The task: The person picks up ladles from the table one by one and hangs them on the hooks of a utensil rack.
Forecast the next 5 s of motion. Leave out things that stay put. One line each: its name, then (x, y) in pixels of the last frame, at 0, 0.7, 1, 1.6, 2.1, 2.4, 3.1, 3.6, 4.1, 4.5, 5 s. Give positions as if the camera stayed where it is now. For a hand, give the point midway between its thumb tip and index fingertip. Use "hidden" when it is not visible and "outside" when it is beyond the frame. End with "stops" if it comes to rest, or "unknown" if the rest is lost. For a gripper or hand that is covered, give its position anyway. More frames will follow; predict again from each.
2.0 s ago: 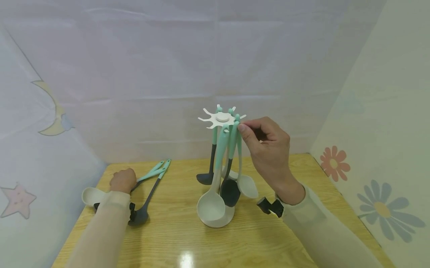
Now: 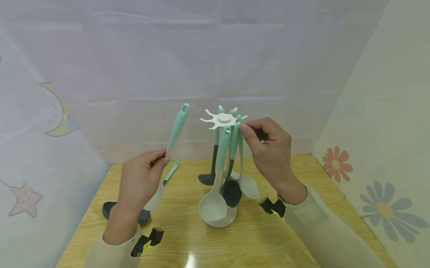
white ladle with mint handle: (167, 157) (189, 178) (191, 177) (198, 174) (202, 170) (204, 168) (204, 168) (204, 168) stops
left hand: (172, 156) (194, 177) (196, 176) (204, 172) (208, 168) (210, 166) (211, 167) (207, 166) (172, 168) (164, 184) (163, 186)

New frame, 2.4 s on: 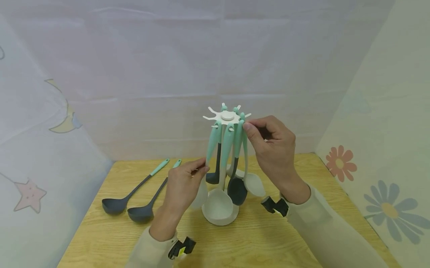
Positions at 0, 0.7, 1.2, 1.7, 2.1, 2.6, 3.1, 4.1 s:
dark ladle with mint handle: (156, 195) (156, 195) (156, 195) (156, 195) (156, 195) (163, 187) (163, 187) hidden
left hand: (212, 164) (213, 165) (209, 164) (175, 166) (166, 181) stops

